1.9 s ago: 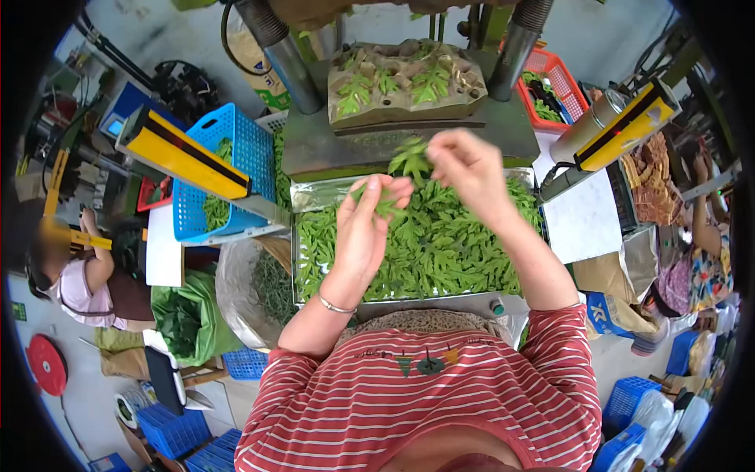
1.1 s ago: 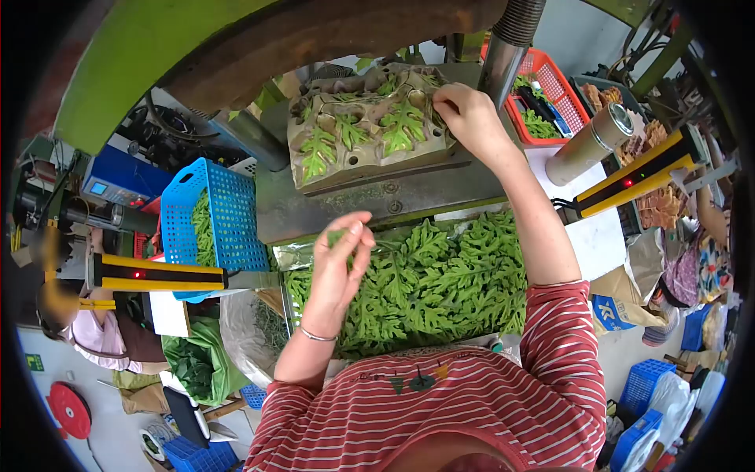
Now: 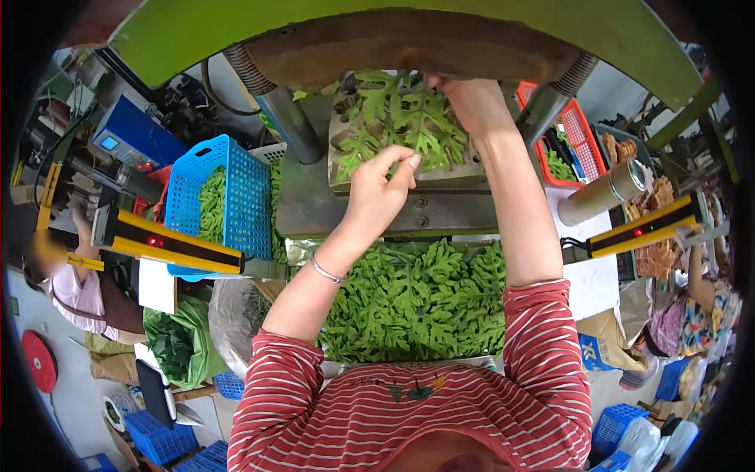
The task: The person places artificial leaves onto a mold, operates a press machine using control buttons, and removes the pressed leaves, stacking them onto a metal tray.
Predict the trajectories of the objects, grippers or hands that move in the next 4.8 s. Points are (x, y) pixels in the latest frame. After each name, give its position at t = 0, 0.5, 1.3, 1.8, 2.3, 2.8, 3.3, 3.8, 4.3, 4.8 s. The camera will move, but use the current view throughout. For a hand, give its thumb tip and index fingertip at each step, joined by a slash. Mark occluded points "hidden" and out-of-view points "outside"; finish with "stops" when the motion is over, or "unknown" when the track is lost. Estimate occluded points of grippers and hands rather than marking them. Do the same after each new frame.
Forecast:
pressed green leaf sprig: (407, 112) (415, 204) (425, 381) (430, 379) (429, 383) (422, 409) (440, 398) (448, 422) (560, 372) hidden
left hand: (413, 163)/(418, 160) (394, 314)/(402, 301) (346, 377)/(337, 380) (347, 378)/(338, 380) (403, 409)/(405, 397) (402, 393)/(414, 386) (375, 350)/(381, 333) (408, 403)/(408, 399) (277, 366)/(277, 366) (263, 327)/(258, 325)
right hand: (438, 55)/(427, 53) (493, 229)/(485, 221) (475, 357)/(478, 354) (477, 358)/(480, 356) (470, 378)/(464, 378) (399, 425)/(389, 406) (428, 384)/(419, 378) (423, 410)/(422, 416) (557, 346)/(551, 354) (557, 322)/(556, 316)

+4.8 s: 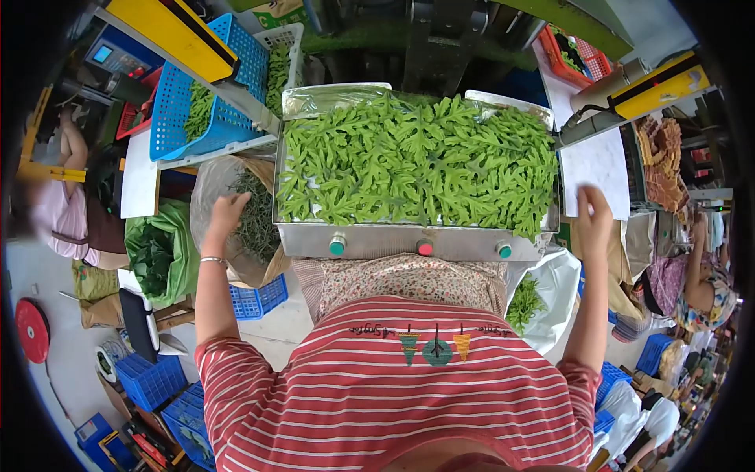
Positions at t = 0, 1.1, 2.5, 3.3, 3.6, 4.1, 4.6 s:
large lobed green leaf: hidden (409, 130) outside outside stops
large lobed green leaf: hidden hidden hidden (397, 128) outside outside outside
bunch of green artificial leaves: hidden (394, 145) (413, 106) (388, 133) (369, 125) (360, 94) (353, 86)
left hand: (247, 204)/(242, 205) (403, 128)/(404, 120) (406, 93)/(409, 91) (378, 94)/(382, 96) (358, 100)/(362, 104) (353, 83)/(355, 84) (337, 76)/(339, 75)
right hand: (582, 194)/(579, 189) (411, 137)/(415, 138) outside (404, 73)/(399, 69) outside outside (384, 36)/(377, 28)

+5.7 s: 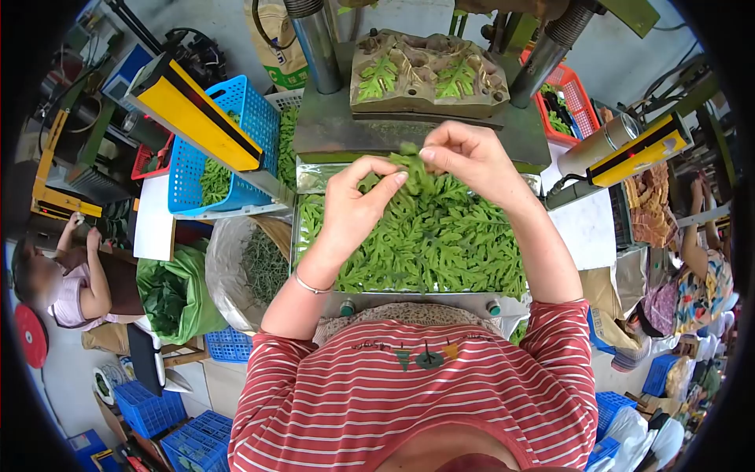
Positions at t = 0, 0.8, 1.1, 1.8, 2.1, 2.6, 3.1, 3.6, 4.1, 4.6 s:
bunch of green artificial leaves: (395, 189) (391, 171) (389, 169) (391, 169) (390, 167) (412, 211) (422, 205) (404, 172) (390, 163) (374, 178)
left hand: (402, 190)/(396, 183) (385, 162)/(382, 154) (380, 158)/(377, 149) (377, 157)/(375, 149) (381, 158)/(379, 149) (403, 198)/(405, 183) (417, 195)/(416, 184) (414, 151)/(420, 146) (391, 146)/(400, 149) (381, 168)/(390, 170)
right hand: (427, 156)/(421, 154) (421, 34)/(417, 32) (422, 45)/(412, 46) (419, 38)/(413, 39) (412, 40)/(404, 39) (416, 187)/(420, 200) (447, 175)/(445, 179) (512, 38)/(509, 31) (490, 58)/(479, 52) (489, 61)/(479, 51)

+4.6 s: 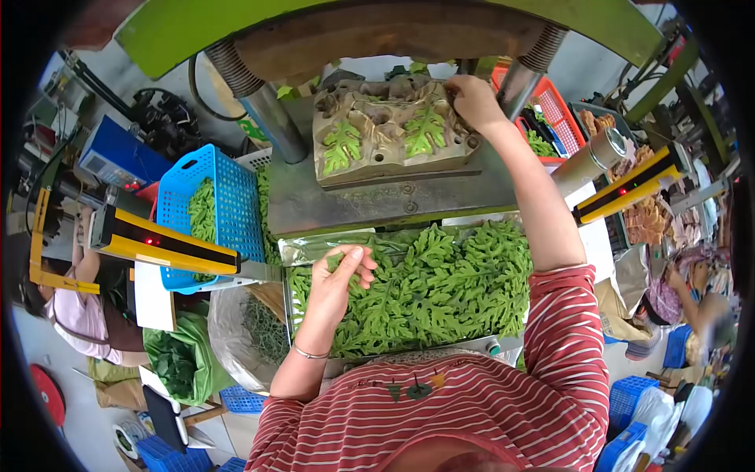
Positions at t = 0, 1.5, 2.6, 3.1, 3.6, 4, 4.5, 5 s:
bunch of green artificial leaves: (352, 262) hidden (351, 230) (344, 253) (337, 259) (324, 243) (351, 277) (360, 264)
small green artificial leaf: hidden hidden hidden hidden hidden hidden (357, 265) (379, 137)
left hand: (357, 251)/(367, 250) (379, 271)/(386, 262) (353, 222)/(362, 223) (350, 251)/(356, 256) (338, 249)/(345, 251) (326, 237)/(333, 238) (353, 269)/(358, 272) (365, 259)/(371, 259)
right hand: (458, 98)/(446, 88) (365, 268)/(358, 261) (421, 84)/(428, 89) (380, 133)/(388, 128) (348, 108)/(358, 113) (341, 97)/(346, 100) (354, 266)/(350, 260) (388, 140)/(396, 142)

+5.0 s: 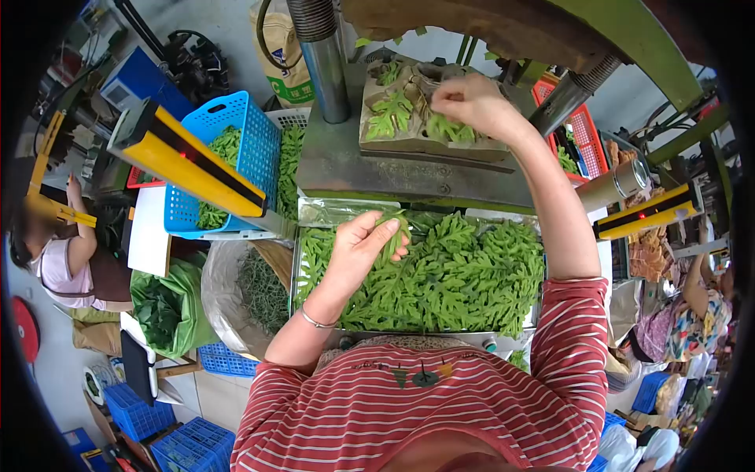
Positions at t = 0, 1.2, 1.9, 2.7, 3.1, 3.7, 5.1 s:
pressed green leaf sprig: hidden hidden hidden (491, 63) (444, 86) (451, 112) (448, 306)
bunch of green artificial leaves: (393, 231) (417, 254) hidden hidden hidden hidden hidden
small green artificial leaf: hidden (432, 246) (503, 119) (511, 127) hidden hidden hidden
left hand: (398, 227)/(404, 229) (415, 252)/(415, 240) (412, 200)/(425, 197) (479, 70)/(482, 77) (450, 133)/(458, 142) (451, 217)/(455, 225) (342, 345)/(336, 347)
right hand: (441, 119)/(448, 122) (444, 232)/(438, 222) (511, 107)/(507, 103) (524, 135)/(518, 126) (495, 41)/(484, 35) (518, 119)/(512, 120) (476, 334)/(480, 330)

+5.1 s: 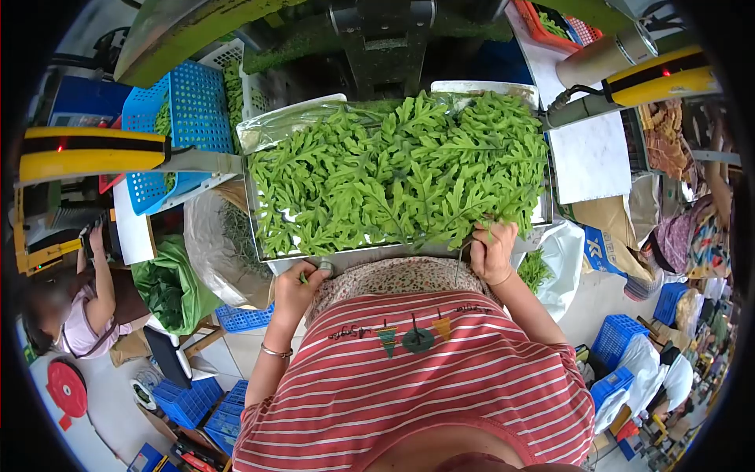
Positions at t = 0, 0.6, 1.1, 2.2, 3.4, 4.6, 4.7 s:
pressed green leaf sprig: (431, 206) (437, 255) (463, 298) (575, 261) hidden hidden hidden
large lobed green leaf: hidden hidden hidden hidden (359, 172) outside outside
bunch of green artificial leaves: hidden hidden hidden hidden (355, 189) (357, 114) (358, 117)
left hand: (321, 274)/(316, 278) (414, 271)/(427, 257) (333, 249)/(338, 233) (223, 258)/(225, 253) (342, 143)/(351, 144) (350, 84)/(354, 86) (352, 85)/(356, 87)
right hand: (473, 238)/(475, 232) (463, 272)/(469, 252) (422, 286)/(412, 273) (572, 246)/(570, 249) (363, 153)/(360, 138) outside outside

